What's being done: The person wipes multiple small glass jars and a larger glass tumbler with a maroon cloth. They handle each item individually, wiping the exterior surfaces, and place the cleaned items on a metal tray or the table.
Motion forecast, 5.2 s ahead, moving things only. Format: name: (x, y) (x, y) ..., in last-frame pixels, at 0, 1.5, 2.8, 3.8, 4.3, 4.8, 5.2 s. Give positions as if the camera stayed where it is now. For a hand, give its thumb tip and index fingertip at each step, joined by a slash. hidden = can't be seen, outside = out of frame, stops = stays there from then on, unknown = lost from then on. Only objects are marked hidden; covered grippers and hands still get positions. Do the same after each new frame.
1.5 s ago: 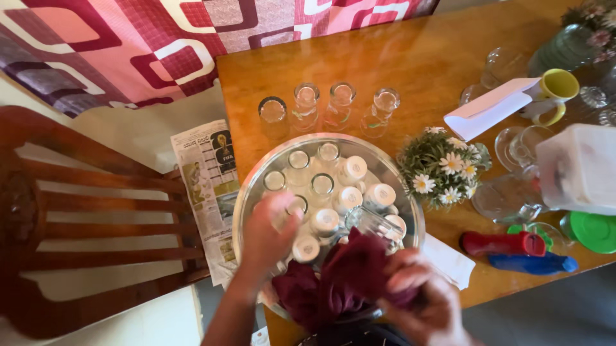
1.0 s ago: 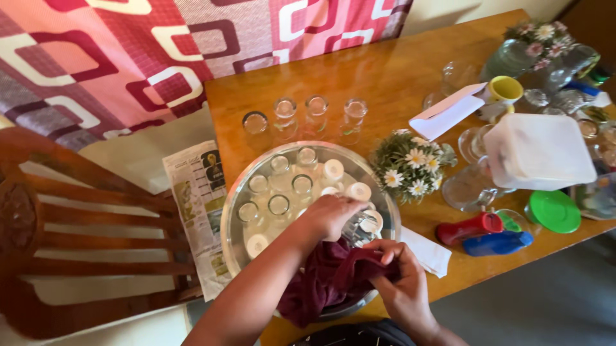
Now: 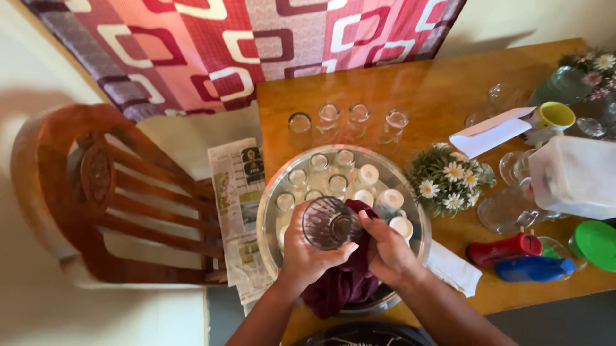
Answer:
maroon cloth: (345, 274) (348, 284) (339, 289) (347, 278) (349, 279) (347, 282) (357, 267)
ribbed clear glass tumbler: (330, 224) (358, 246) (367, 254) (360, 251) (362, 253) (354, 253) (305, 242)
left hand: (351, 244)/(327, 204) (368, 256)/(350, 214) (357, 287)/(352, 228) (347, 288)/(355, 237) (353, 298)/(350, 230) (342, 286)/(348, 234) (290, 272)/(298, 236)
right hand: (363, 215)/(345, 211) (373, 206)/(359, 206) (374, 220)/(377, 193) (365, 237)/(399, 201) (365, 237)/(399, 205) (363, 234)/(376, 198) (374, 213)/(369, 200)

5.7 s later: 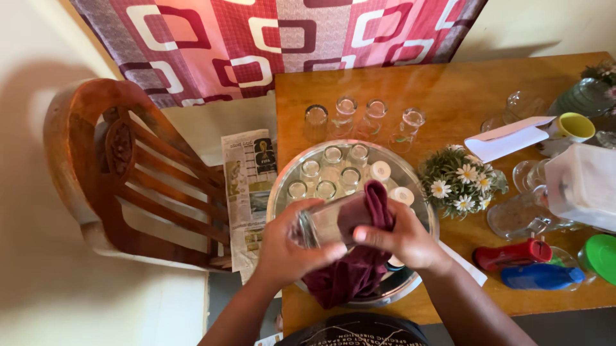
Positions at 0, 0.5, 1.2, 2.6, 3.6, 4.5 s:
maroon cloth: (354, 261) (351, 260) (369, 248) (381, 242) (386, 240) (401, 202)
ribbed clear glass tumbler: (333, 224) (338, 220) (315, 232) (455, 115) (438, 124) (450, 133)
left hand: (336, 249)/(321, 204) (339, 227)/(329, 199) (291, 205)/(307, 207) (453, 137)/(468, 105) (418, 134)/(441, 119) (329, 228)/(343, 217)
right hand: (358, 235)/(351, 214) (354, 224)/(344, 214) (385, 211)/(383, 189) (392, 217)/(387, 206) (410, 246)/(399, 221) (445, 191)/(437, 165)

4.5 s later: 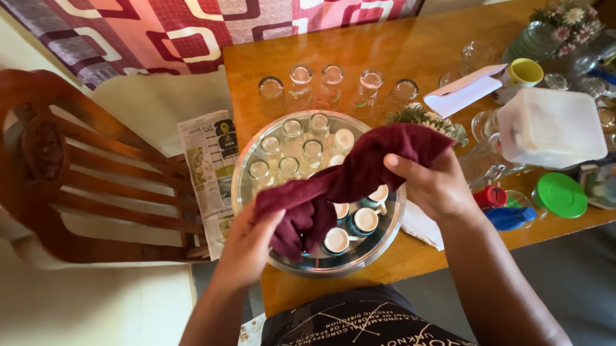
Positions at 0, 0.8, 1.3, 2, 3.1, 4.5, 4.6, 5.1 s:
maroon cloth: (348, 178) (367, 195) (354, 204) (362, 199) (397, 212) (400, 176) (402, 197) (369, 224)
tall glass with floral print: (290, 170) (290, 170) (290, 170) (288, 174) (365, 225) (348, 202) (344, 193) (361, 185)
left hand: (279, 212)/(295, 198) (331, 239)/(320, 224) (290, 191)/(280, 166) (298, 182)/(293, 156) (361, 232)/(343, 206) (341, 194)/(323, 184) (337, 181)/(321, 186) (388, 195)/(357, 201)
right hand: (388, 162)/(379, 136) (410, 164)/(406, 151) (400, 167)/(383, 163) (425, 168)/(381, 168) (395, 200)/(379, 195) (464, 147)/(413, 134) (452, 183)/(401, 145) (385, 243)/(369, 174)

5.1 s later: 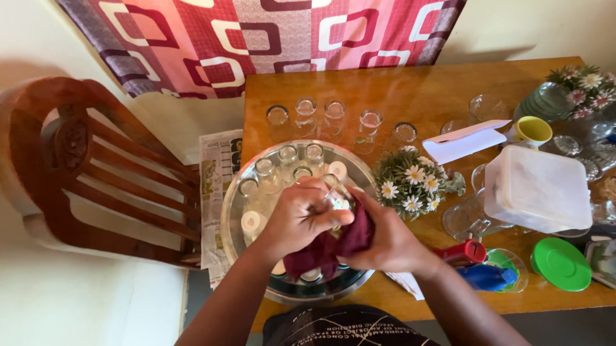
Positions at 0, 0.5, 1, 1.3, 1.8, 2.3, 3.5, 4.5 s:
maroon cloth: (337, 242) (359, 256) (357, 240) (333, 262) (345, 254) (339, 250) (331, 251) (349, 229)
tall glass with floral print: (332, 204) (343, 223) (348, 240) (335, 217) (305, 209) (321, 224) (306, 239) (318, 232)
left hand: (350, 215)/(323, 218) (367, 241)/(345, 242) (354, 218)/(336, 229) (330, 203)/(326, 196) (323, 215)/(317, 210) (340, 242)/(314, 205) (323, 271)/(321, 225) (320, 266)/(328, 221)
right hand: (348, 262)/(345, 196) (364, 196)/(356, 200) (341, 261)/(346, 189) (325, 235)/(332, 206) (381, 233)/(369, 202) (350, 226)/(337, 211) (319, 254)/(320, 233) (360, 226)/(345, 207)

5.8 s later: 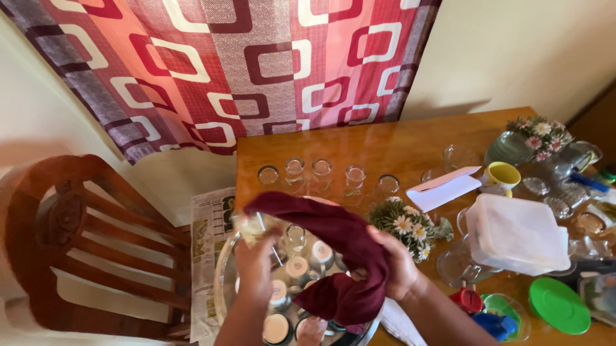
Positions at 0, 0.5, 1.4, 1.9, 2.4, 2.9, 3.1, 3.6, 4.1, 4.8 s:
maroon cloth: (348, 252) (334, 300) (328, 274) (328, 274) (325, 283) (338, 274) (307, 257) (364, 295) (340, 313) (323, 273)
tall glass with floral print: (258, 236) (301, 247) (380, 160) (372, 174) (374, 165) stops
tall glass with floral print: (295, 237) (295, 237) (295, 237) (295, 237) (292, 239) (271, 254) (278, 265) (329, 267) (341, 284) (302, 282)
left hand: (271, 223)/(260, 216) (281, 228)/(310, 233) (294, 203)/(292, 202) (284, 235)/(278, 217) (295, 250)/(292, 227) (268, 257)/(256, 237) (295, 262)/(284, 234) (316, 276)/(310, 233) (342, 306)/(335, 264) (310, 289)/(299, 263)
right hand: (371, 227)/(349, 233) (327, 286)/(322, 268) (380, 161)/(385, 144) (372, 176)/(367, 158) (326, 265)/(332, 243) (360, 234)/(355, 233) (326, 283)/(328, 234) (369, 254)/(322, 242) (337, 249)/(317, 254) (321, 275)/(322, 231)

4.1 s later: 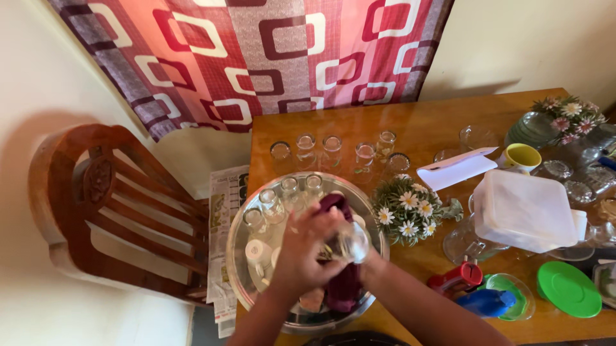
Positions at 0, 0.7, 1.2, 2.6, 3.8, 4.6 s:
maroon cloth: (343, 274) (327, 235) (348, 231) (336, 271) (323, 237) (324, 247)
tall glass with floral print: (342, 242) (304, 237) (281, 220) (297, 213) (286, 201) (283, 188)
left hand: (342, 261)/(335, 219) (314, 248)/(305, 224) (309, 240)/(282, 205) (327, 228)/(308, 206) (285, 187)/(296, 184) (285, 198)/(287, 168)
right hand: (342, 215)/(324, 220) (324, 235)/(326, 195) (372, 197)/(352, 190) (328, 244)/(322, 218) (318, 234)/(348, 223) (319, 225)/(346, 204)

